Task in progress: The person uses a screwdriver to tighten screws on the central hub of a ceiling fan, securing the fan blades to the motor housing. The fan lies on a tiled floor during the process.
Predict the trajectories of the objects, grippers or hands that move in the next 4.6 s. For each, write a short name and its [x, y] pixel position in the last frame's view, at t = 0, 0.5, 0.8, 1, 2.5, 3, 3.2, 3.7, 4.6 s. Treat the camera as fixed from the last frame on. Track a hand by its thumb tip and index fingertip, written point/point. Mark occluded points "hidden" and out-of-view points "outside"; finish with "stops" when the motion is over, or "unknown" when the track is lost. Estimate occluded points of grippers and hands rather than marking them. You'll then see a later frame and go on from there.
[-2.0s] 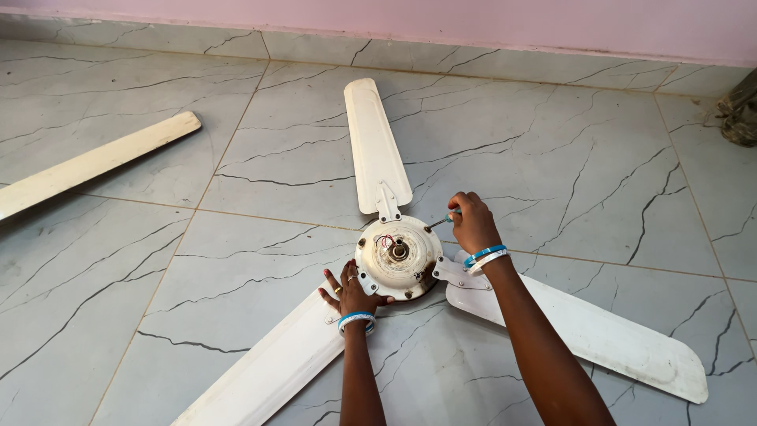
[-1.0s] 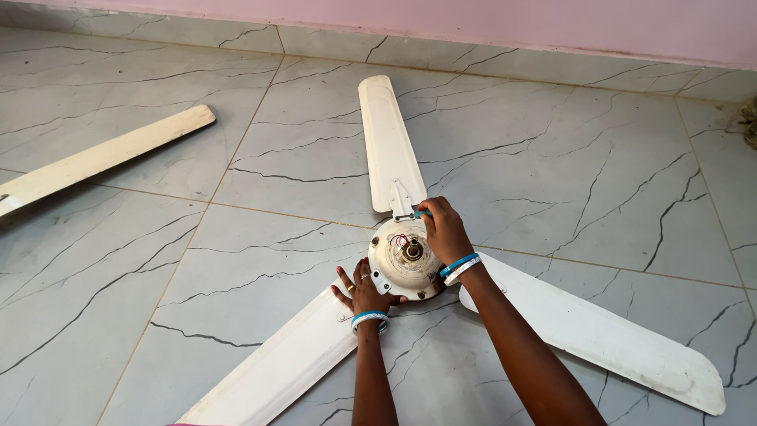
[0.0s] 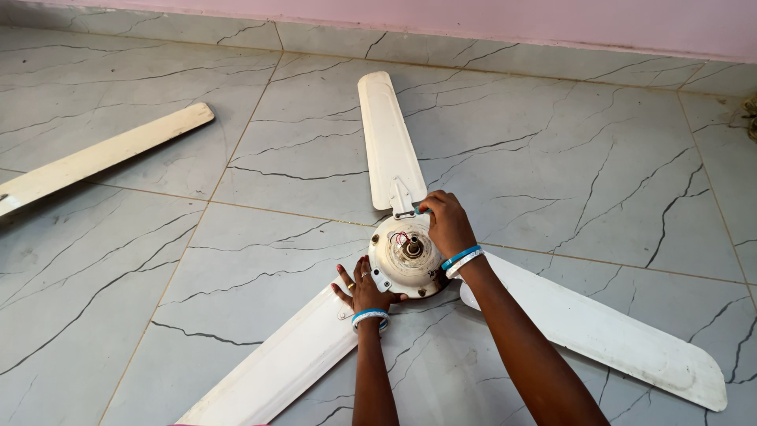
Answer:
blue-handled screwdriver: [418, 211] [418, 210] [419, 214] [418, 213] [396, 228] [388, 225] [391, 231] [393, 239] [386, 253]
right hand: [431, 213]/[423, 211] [427, 211]/[422, 206] [420, 210]/[429, 213] [418, 208]/[425, 208] [398, 223]/[403, 217] [398, 237]/[384, 230] [393, 233]/[399, 223] [392, 231]/[404, 227] [386, 246]/[389, 238]

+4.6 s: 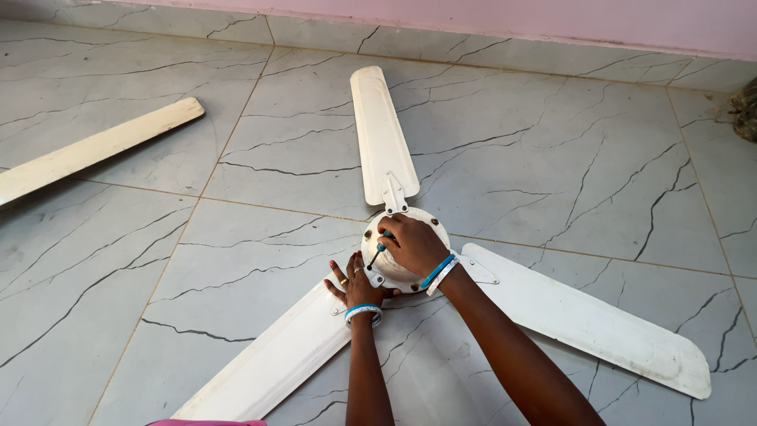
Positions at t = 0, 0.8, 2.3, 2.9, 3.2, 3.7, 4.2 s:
blue-handled screwdriver: [381, 247] [376, 249] [378, 251] [378, 252] [382, 252] [387, 260] [381, 264]
right hand: [380, 241]/[384, 232] [385, 247]/[374, 243] [376, 247]/[379, 238] [370, 248]/[382, 239] [380, 244]/[385, 240] [383, 249]/[385, 240] [389, 263]/[376, 260]

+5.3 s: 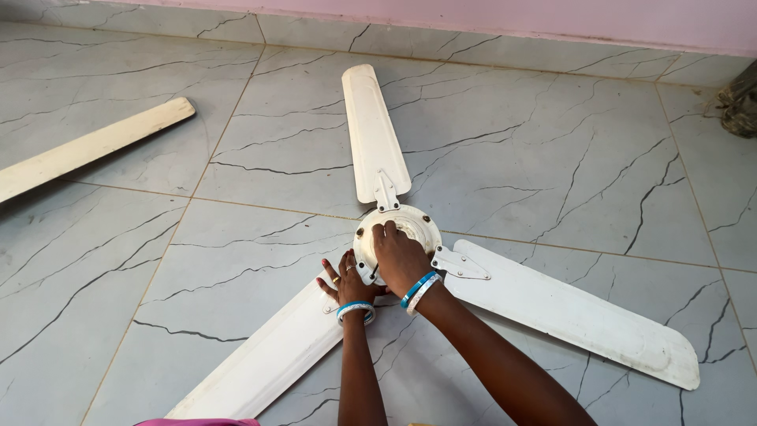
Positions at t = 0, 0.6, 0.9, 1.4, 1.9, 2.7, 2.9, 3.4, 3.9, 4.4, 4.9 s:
blue-handled screwdriver: [377, 265] [377, 265] [376, 265] [398, 257] [412, 269] [413, 268] [413, 268] [415, 270] [439, 250] stops
right hand: [388, 257]/[383, 233] [369, 254]/[378, 246] [377, 258]/[372, 245] [395, 245]/[403, 237] [410, 253]/[414, 246] [414, 260]/[403, 257] [417, 260]/[407, 257] [406, 256]/[415, 245] [429, 235]/[441, 234] [437, 233]/[449, 232] [437, 232]/[450, 232]

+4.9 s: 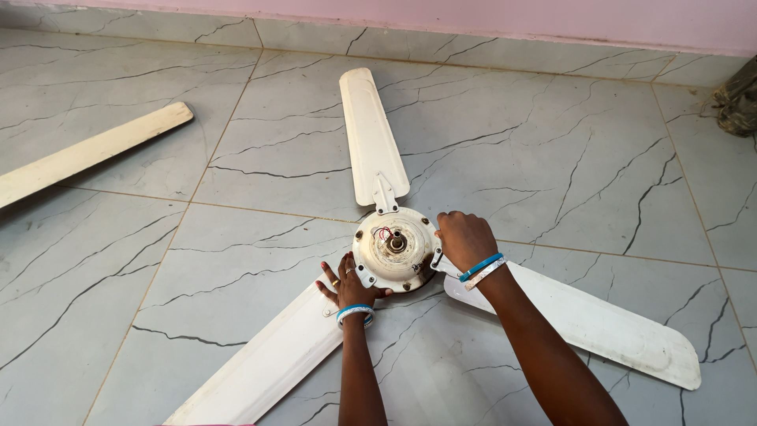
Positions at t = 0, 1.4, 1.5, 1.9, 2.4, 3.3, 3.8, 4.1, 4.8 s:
blue-handled screwdriver: [441, 253] [444, 250] [444, 248] [445, 245] [445, 242] [455, 234] stops
right hand: [435, 234]/[449, 233] [454, 233]/[454, 232] [454, 236]/[448, 236] [442, 232]/[455, 228] [454, 235]/[447, 231] [453, 222]/[461, 223] [450, 222]/[459, 224] [443, 220]/[455, 221] [455, 219]/[464, 214]

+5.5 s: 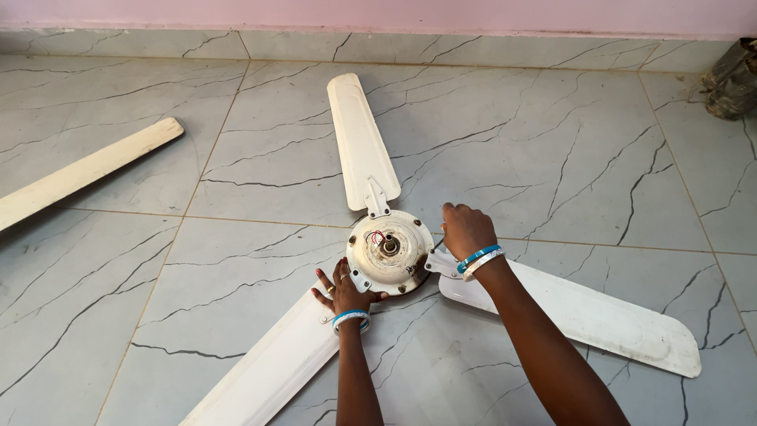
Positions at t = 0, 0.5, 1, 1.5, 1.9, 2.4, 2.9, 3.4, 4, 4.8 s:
blue-handled screwdriver: [444, 238] [442, 237] [442, 238] [442, 237] [444, 234] [441, 234] [436, 218] [431, 207] stops
right hand: [445, 228]/[451, 225] [448, 230]/[445, 219] [436, 225]/[449, 225] [442, 227]/[446, 219] [451, 234]/[441, 227] [450, 234]/[443, 227] [444, 217]/[439, 208] [432, 204]/[434, 200] [429, 197]/[440, 195] [432, 201]/[427, 194]

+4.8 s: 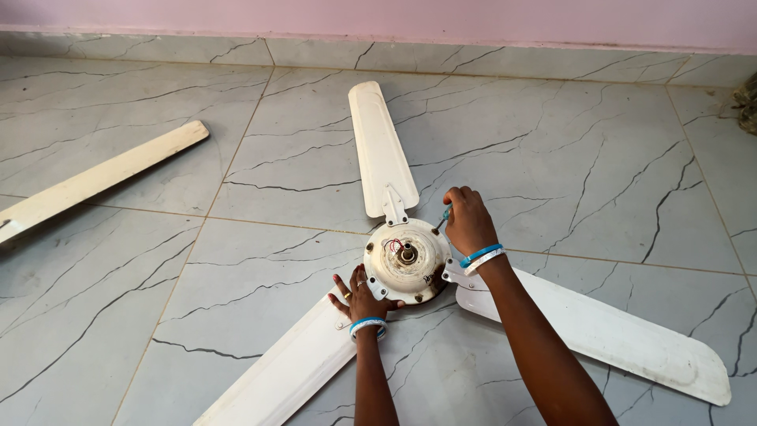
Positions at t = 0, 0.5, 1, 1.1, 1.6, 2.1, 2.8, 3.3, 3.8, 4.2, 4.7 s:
blue-handled screwdriver: [446, 215] [448, 216] [451, 219] [452, 218] [449, 216] [436, 207] [422, 213] [412, 217] [409, 216] stops
right hand: [453, 210]/[448, 203] [451, 208]/[455, 202] [463, 221]/[449, 210] [465, 221]/[451, 210] [448, 207]/[452, 201] [442, 203]/[446, 195] [428, 211]/[430, 203] [419, 217]/[421, 208] [414, 218]/[417, 210] [409, 218]/[409, 211] [415, 214]/[409, 201]

